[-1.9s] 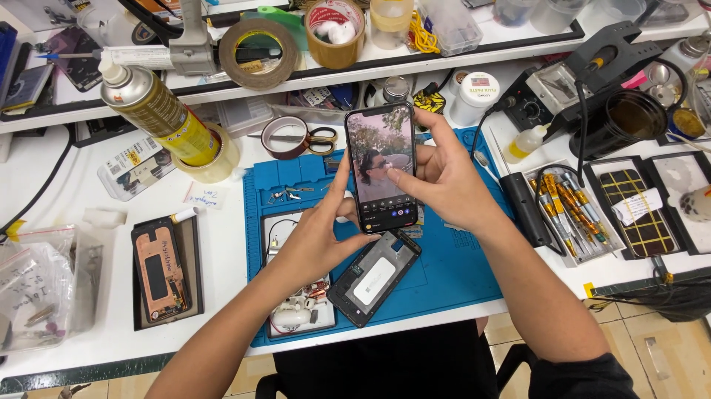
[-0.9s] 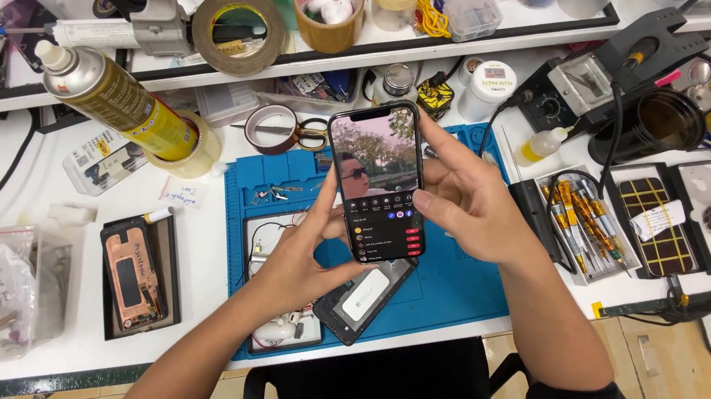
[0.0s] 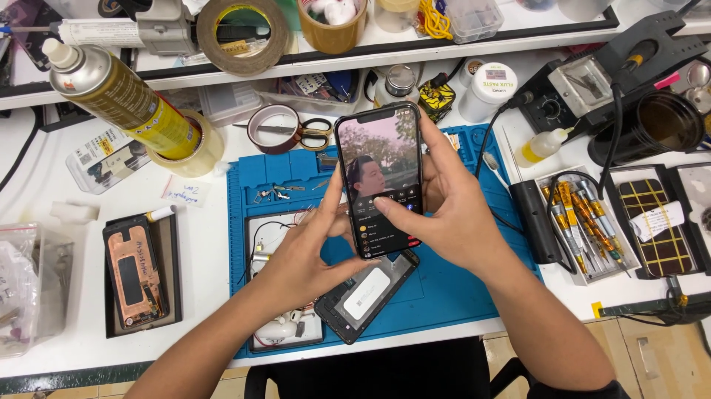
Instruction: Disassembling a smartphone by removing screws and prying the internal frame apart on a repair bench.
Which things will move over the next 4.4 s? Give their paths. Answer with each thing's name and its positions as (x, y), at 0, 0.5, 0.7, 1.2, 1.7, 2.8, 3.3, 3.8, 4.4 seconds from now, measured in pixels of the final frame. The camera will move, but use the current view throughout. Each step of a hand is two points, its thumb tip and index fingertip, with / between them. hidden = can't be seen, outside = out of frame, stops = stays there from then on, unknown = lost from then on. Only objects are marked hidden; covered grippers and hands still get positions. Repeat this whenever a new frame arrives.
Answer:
black smartphone with lit screen: (381, 181) (379, 180) (378, 180) (379, 180) (379, 180) (382, 207) (471, 163) (484, 136) (500, 126)
left hand: (375, 265)/(337, 166) (374, 264)/(332, 167) (374, 265)/(331, 166) (374, 261)/(333, 164) (373, 261)/(333, 163) (385, 293)/(364, 190) (353, 321)/(362, 271) unknown
right hand: (381, 203)/(414, 110) (406, 186)/(416, 112) (401, 192)/(412, 108) (401, 194)/(415, 110) (407, 188)/(415, 114) (361, 216)/(383, 145) (434, 152)/(486, 120) (473, 103)/(474, 112) (505, 88)/(490, 111)

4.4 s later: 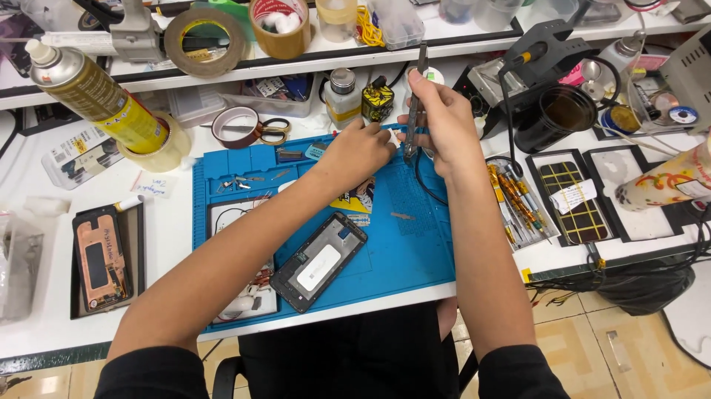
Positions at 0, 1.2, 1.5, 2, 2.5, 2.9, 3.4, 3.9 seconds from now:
black smartphone with lit screen: (416, 105) (423, 102) (414, 104) (393, 111) (407, 95) (399, 101) (406, 98) (409, 98)
small clear plastic parts bag: hidden (366, 135) (347, 119) (147, 159) (260, 145) (277, 147) (314, 153) (258, 149)
left hand: (377, 147)/(380, 151) (355, 140)/(358, 139) (330, 124)/(327, 110) (165, 147)/(166, 108) (239, 139)/(219, 103) (272, 145)/(276, 130) (323, 165)/(305, 162) (256, 152)/(259, 141)
right hand: (412, 72)/(409, 95) (427, 68)/(414, 80) (415, 68)/(406, 84) (381, 79)/(398, 83) (387, 93)/(435, 57) (382, 93)/(420, 64) (388, 86)/(427, 60) (394, 82)/(433, 60)

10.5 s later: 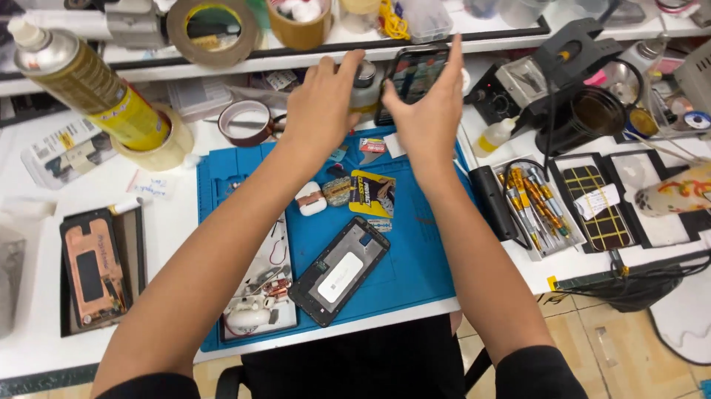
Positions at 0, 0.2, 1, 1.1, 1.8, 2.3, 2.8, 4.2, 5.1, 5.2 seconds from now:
black smartphone with lit screen: (416, 80) (421, 78) (412, 75) (415, 77) (423, 59) (417, 96) stops
opened phone with exposed frame and white label: (339, 272) (339, 272) (339, 272) (339, 272) (339, 272) (339, 272) (347, 267) (348, 308) (354, 330) (356, 329)
black electric screwdriver tool: (492, 203) (492, 203) (492, 203) (492, 203) (492, 203) (492, 203) (492, 203) (493, 382) (379, 203) (377, 201)
left hand: (355, 115)/(356, 55) (361, 98)/(352, 54) (348, 90)/(361, 38) (347, 83)/(366, 32) (343, 114)/(383, 77) outside (363, 302)/(333, 262) (320, 310)/(368, 289) (324, 328)/(379, 313) (325, 326)/(379, 312)
right hand: (389, 81)/(463, 34) (399, 76)/(465, 31) (391, 77)/(460, 28) (391, 78)/(461, 28) (399, 74)/(462, 20) (435, 61)/(476, 53) (472, 305)/(459, 299) (508, 348)/(480, 319) (369, 238)/(372, 202) (367, 235)/(371, 198)

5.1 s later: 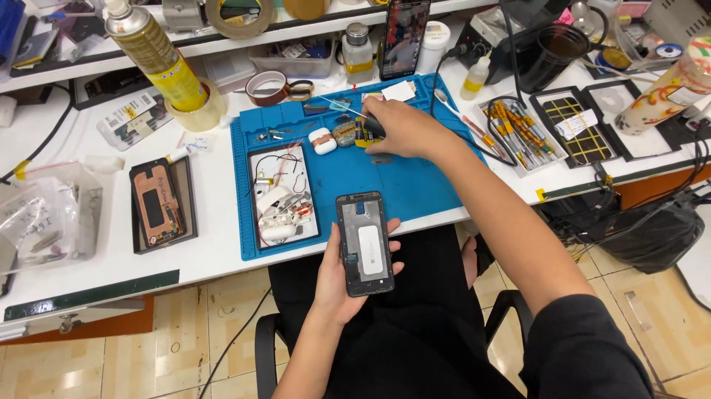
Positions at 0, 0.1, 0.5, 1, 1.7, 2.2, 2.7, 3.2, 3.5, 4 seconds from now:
black electric screwdriver tool: (374, 124) (373, 125) (357, 125) (351, 127) (357, 143) (389, 146) (386, 144) (345, 107) (367, 140) (359, 119)
yellow razor blade package: (364, 134) (364, 134) (364, 134) (364, 134) (364, 134) (364, 134) (364, 134) (364, 134) (364, 134) (399, 115)
tape-wrapped grey-brown magnet block: (345, 134) (345, 134) (345, 134) (345, 136) (354, 167) (357, 181) stops
double-edge razor blade: (381, 158) (381, 158) (381, 158) (381, 158) (381, 159) (381, 159) (380, 159) (344, 121) stops
left hand: (336, 222)/(382, 213) (336, 221)/(382, 213) (337, 225)/(378, 208) (338, 225)/(380, 209) (339, 222)/(385, 216) (336, 231)/(384, 227) (335, 231)/(384, 227) (338, 231)/(382, 216) stops
right hand: (369, 155)/(369, 123) (367, 154)/(368, 122) (353, 153)/(351, 124) (342, 147)/(344, 118) (354, 179)/(347, 141) (385, 163)/(380, 140) (387, 165)/(378, 141) (343, 126)/(340, 105) (350, 164)/(359, 144) (344, 135)/(350, 116)

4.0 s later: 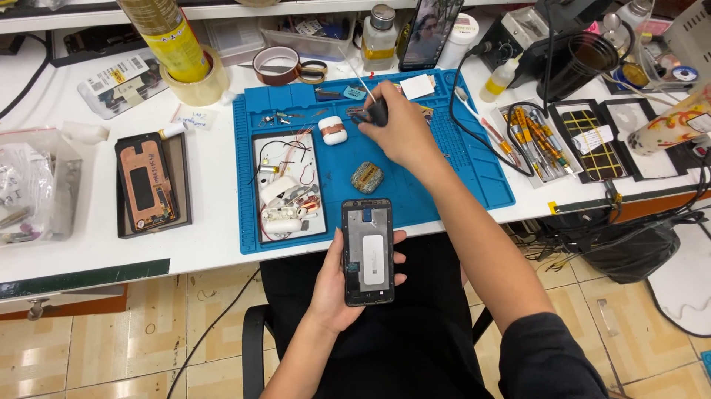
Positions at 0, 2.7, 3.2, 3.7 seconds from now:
black electric screwdriver tool: (378, 112) hidden hidden (709, 54)

